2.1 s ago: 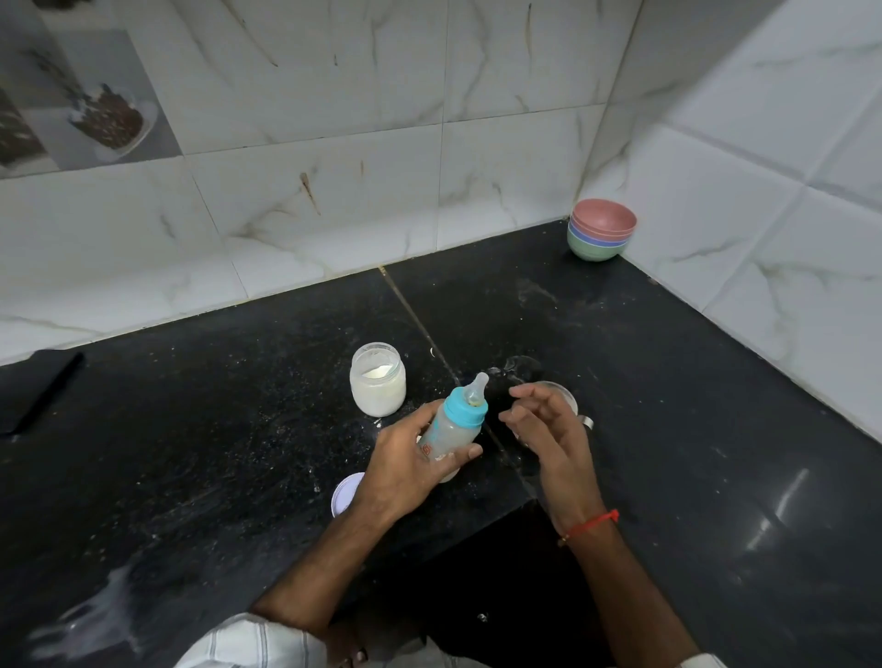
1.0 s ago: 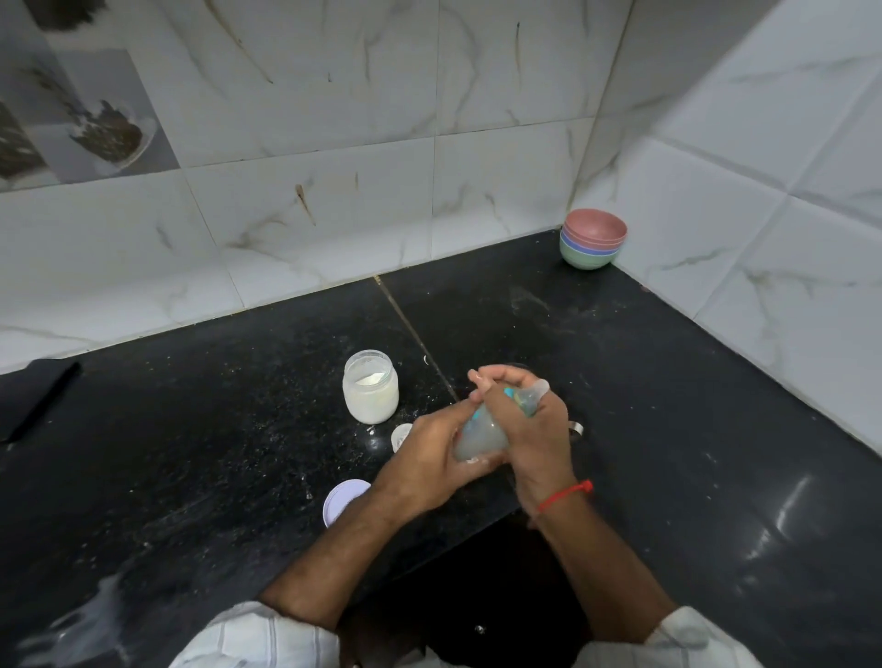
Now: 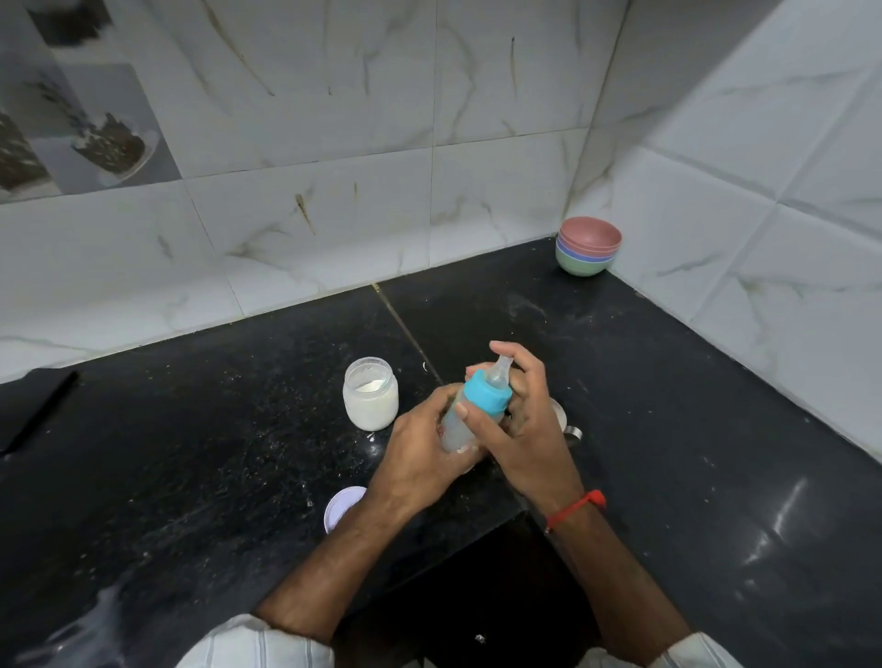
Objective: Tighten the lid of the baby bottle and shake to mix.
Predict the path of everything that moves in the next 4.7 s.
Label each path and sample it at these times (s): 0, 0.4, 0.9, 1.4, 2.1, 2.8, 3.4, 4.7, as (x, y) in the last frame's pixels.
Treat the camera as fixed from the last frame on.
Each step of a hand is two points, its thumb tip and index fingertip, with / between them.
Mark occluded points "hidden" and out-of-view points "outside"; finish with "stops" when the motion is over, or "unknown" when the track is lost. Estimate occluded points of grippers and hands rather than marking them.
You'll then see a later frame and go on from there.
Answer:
baby bottle with blue collar: (474, 410) (490, 408) (593, 364) (555, 379) (560, 382) (541, 395) (533, 397) (569, 374)
left hand: (488, 439)/(477, 387) (487, 427)/(442, 355) (384, 367)/(394, 350) (410, 375)/(422, 361) (423, 367)/(428, 355) (426, 363)/(429, 349) (435, 359)/(437, 346) (441, 355)/(442, 340)
right hand: (462, 407)/(496, 342) (496, 388)/(539, 340) (615, 353)/(628, 346) (582, 356)/(606, 336) (585, 362)/(617, 342) (563, 366)/(594, 333) (548, 372)/(583, 330) (597, 348)/(621, 329)

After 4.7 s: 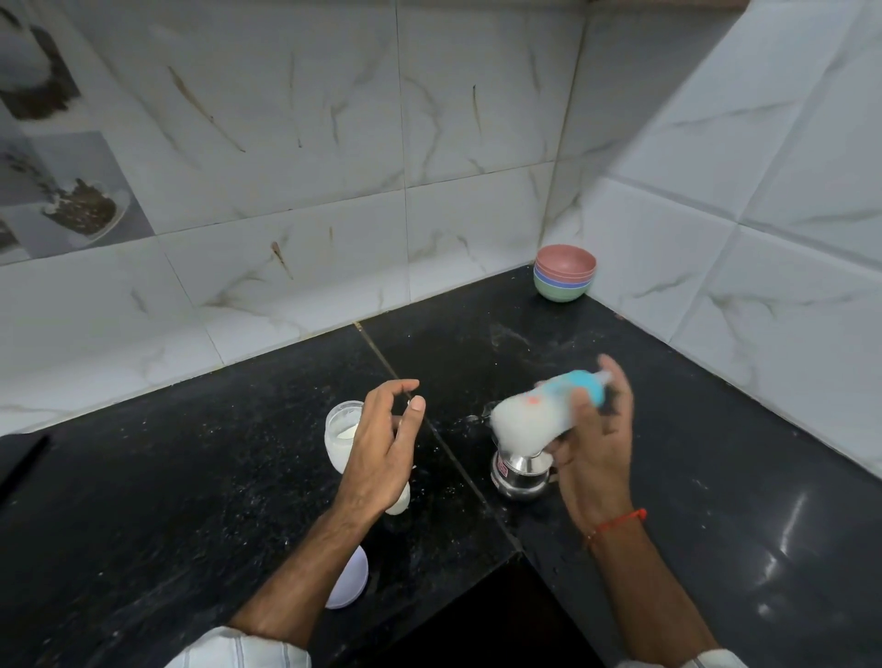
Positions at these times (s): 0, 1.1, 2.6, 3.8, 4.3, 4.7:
baby bottle with blue collar: (546, 410) (572, 398) (542, 420) (512, 443) (534, 418) (510, 438)
right hand: (569, 384)/(594, 360) (582, 388)/(616, 372) (565, 403)/(593, 374) (530, 416)/(559, 377) (563, 398)/(582, 375) (527, 413)/(554, 369)

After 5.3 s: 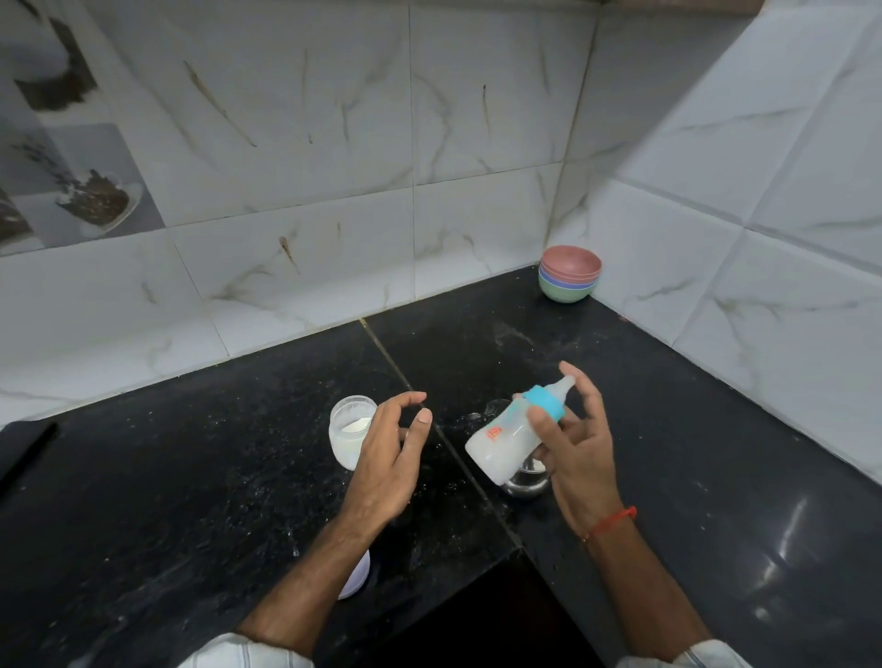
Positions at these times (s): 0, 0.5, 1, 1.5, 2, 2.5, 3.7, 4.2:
baby bottle with blue collar: (515, 434) (573, 396) (548, 415) (529, 434) (565, 403) (507, 446) (518, 419) (571, 395)
right hand: (540, 408)/(564, 369) (602, 383)/(608, 374) (582, 389)/(595, 369) (563, 398)/(575, 369) (601, 387)/(604, 379) (528, 420)/(553, 375) (544, 392)/(567, 366) (608, 385)/(614, 377)

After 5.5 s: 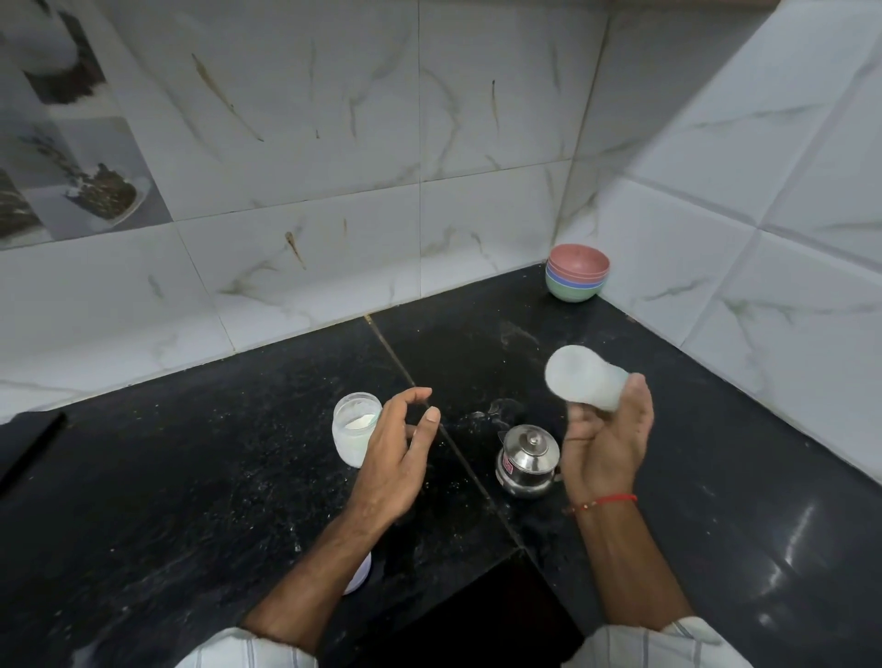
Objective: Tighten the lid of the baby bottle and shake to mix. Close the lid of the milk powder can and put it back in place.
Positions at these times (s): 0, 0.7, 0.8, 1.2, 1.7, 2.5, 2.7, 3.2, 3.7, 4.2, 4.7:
baby bottle with blue collar: (590, 380) (508, 415) (503, 415) (490, 387) (474, 392) stops
clear milk powder jar: (357, 430) (357, 430) (357, 430) (357, 430) (357, 430) (357, 430) (357, 430) (357, 423) (358, 423) (385, 458) (405, 476)
lavender jar lid: (354, 569) (354, 569) (354, 569) (354, 569) (354, 569) (337, 556) (340, 555) (400, 421) (379, 402) (416, 439) (436, 460)
left hand: (433, 413)/(430, 393) (431, 410)/(429, 392) (429, 410)/(427, 390) (413, 400)/(415, 385) (363, 400)/(369, 388) (333, 418)/(338, 408) (331, 428)/(334, 415) (384, 448)/(355, 402) (393, 458)/(360, 378) (420, 506)/(374, 392) (435, 528)/(397, 400)
right hand: (623, 377)/(618, 370) (516, 398)/(548, 347) (507, 401)/(541, 346) (473, 383)/(498, 332) (468, 400)/(472, 361) (330, 590)/(314, 535) (340, 582)/(313, 531) (388, 439)/(417, 445) (365, 430)/(389, 371) (423, 470)/(397, 400) (433, 499)/(425, 432)

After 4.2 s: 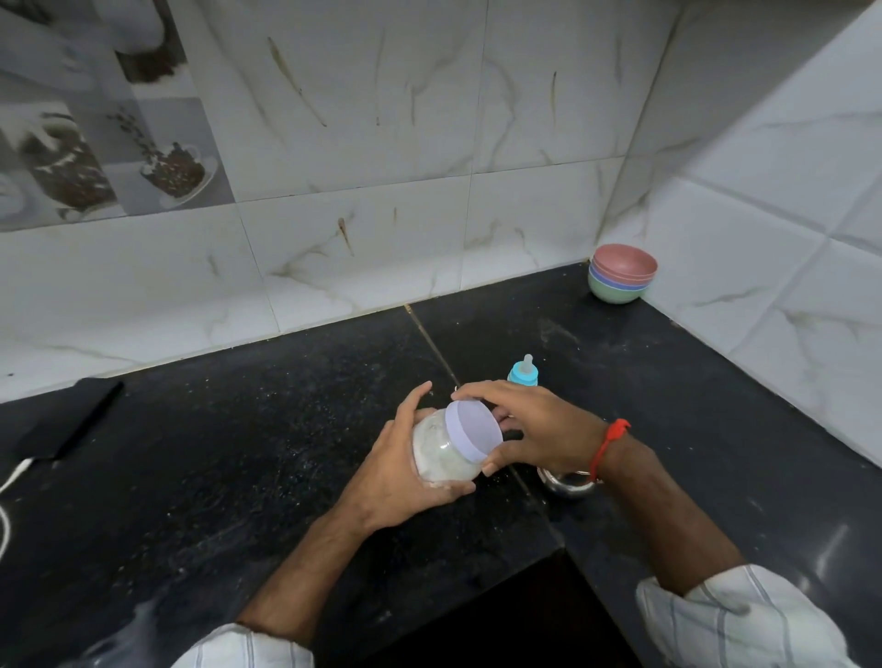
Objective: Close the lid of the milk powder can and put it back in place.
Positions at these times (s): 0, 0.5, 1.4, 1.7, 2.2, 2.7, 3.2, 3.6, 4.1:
clear milk powder jar: (446, 446) (469, 465) (470, 440) (474, 442) (458, 426) (462, 432) (473, 420) (412, 393) (410, 403)
lavender jar lid: (474, 430) (498, 453) (501, 422) (500, 419) (474, 404) (483, 418) (484, 393) (416, 361) (408, 383)
left hand: (476, 497)/(432, 381) (493, 519)/(456, 391) (493, 491)/(457, 363) (494, 497)/(457, 362) (485, 471)/(442, 341) (489, 481)/(445, 337) (504, 459)/(451, 339) (446, 402)/(398, 346) (432, 420)/(391, 377)
right hand: (481, 461)/(455, 391) (495, 491)/(483, 423) (480, 449)/(484, 386) (473, 431)/(491, 389) (450, 404)/(483, 388) (462, 423)/(465, 380) (477, 389)/(478, 377) (517, 390)/(491, 395) (521, 423)/(508, 400)

